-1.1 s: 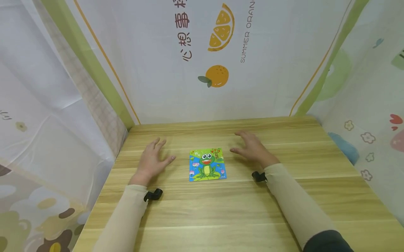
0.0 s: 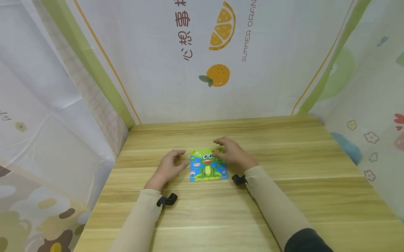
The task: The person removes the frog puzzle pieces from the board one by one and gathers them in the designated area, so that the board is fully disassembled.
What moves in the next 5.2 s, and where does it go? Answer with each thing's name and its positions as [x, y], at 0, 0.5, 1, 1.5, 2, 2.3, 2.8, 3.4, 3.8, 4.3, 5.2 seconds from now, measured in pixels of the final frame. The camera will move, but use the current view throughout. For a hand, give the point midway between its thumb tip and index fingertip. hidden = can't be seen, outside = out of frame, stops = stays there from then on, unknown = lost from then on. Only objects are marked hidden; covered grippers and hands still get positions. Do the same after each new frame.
left hand: [183, 157] [187, 159] [189, 161] stops
right hand: [210, 148] [204, 151] [200, 155] [199, 156] [198, 156] [198, 157] [198, 157] [198, 157] [198, 157] [198, 156] [197, 153]

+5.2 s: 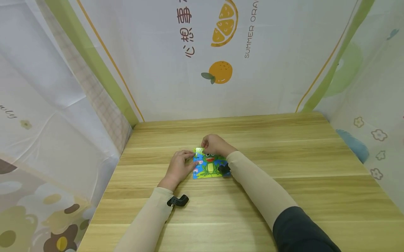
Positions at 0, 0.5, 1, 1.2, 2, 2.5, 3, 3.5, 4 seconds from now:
green and blue corner puzzle piece: [199, 152] [202, 151] [211, 151] [214, 150] [227, 148] [233, 148] [236, 149] stops
right hand: [200, 151] [203, 150] [213, 149] [215, 148] [228, 145] [233, 146] [235, 146] stops

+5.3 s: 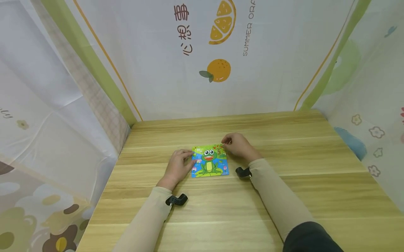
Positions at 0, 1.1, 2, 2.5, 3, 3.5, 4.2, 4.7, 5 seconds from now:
left hand: [192, 157] [202, 161] stops
right hand: [220, 145] [210, 149] [209, 151] [209, 151] [209, 151] [209, 150] stops

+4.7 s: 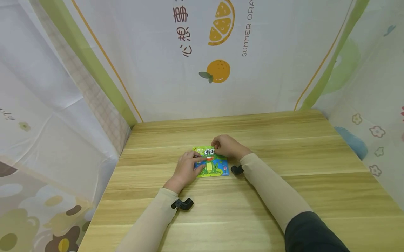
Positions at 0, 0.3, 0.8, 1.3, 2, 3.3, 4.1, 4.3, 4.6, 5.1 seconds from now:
frog eyes puzzle piece: [209, 150] [210, 150] [214, 151] [220, 148] [232, 144] [249, 147] stops
right hand: [210, 149] [211, 149] [216, 149] [221, 146] [234, 142] [251, 145] [251, 146] [251, 146] [251, 146] [245, 143]

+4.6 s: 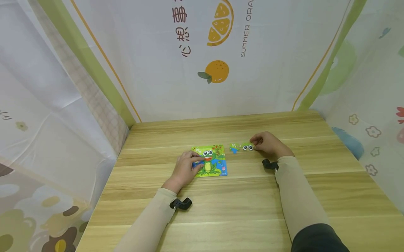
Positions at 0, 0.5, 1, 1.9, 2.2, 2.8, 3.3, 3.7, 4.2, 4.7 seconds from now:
left hand: [202, 163] [203, 162] [207, 163] [211, 163] stops
right hand: [249, 146] [243, 143] [231, 144] [218, 148] [217, 150] stops

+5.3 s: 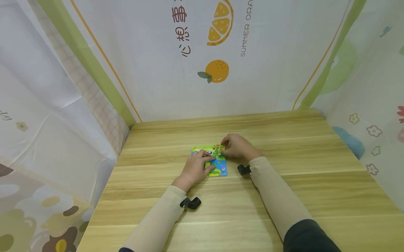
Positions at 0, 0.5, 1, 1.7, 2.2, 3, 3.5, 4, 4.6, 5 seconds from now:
green puzzle piece with cattails: [220, 150] [230, 147] [242, 146] [257, 145] [262, 146] stops
right hand: [218, 150] [228, 147] [240, 146] [257, 145] [262, 147] [262, 146] [262, 145] [262, 145] [261, 141] [257, 138]

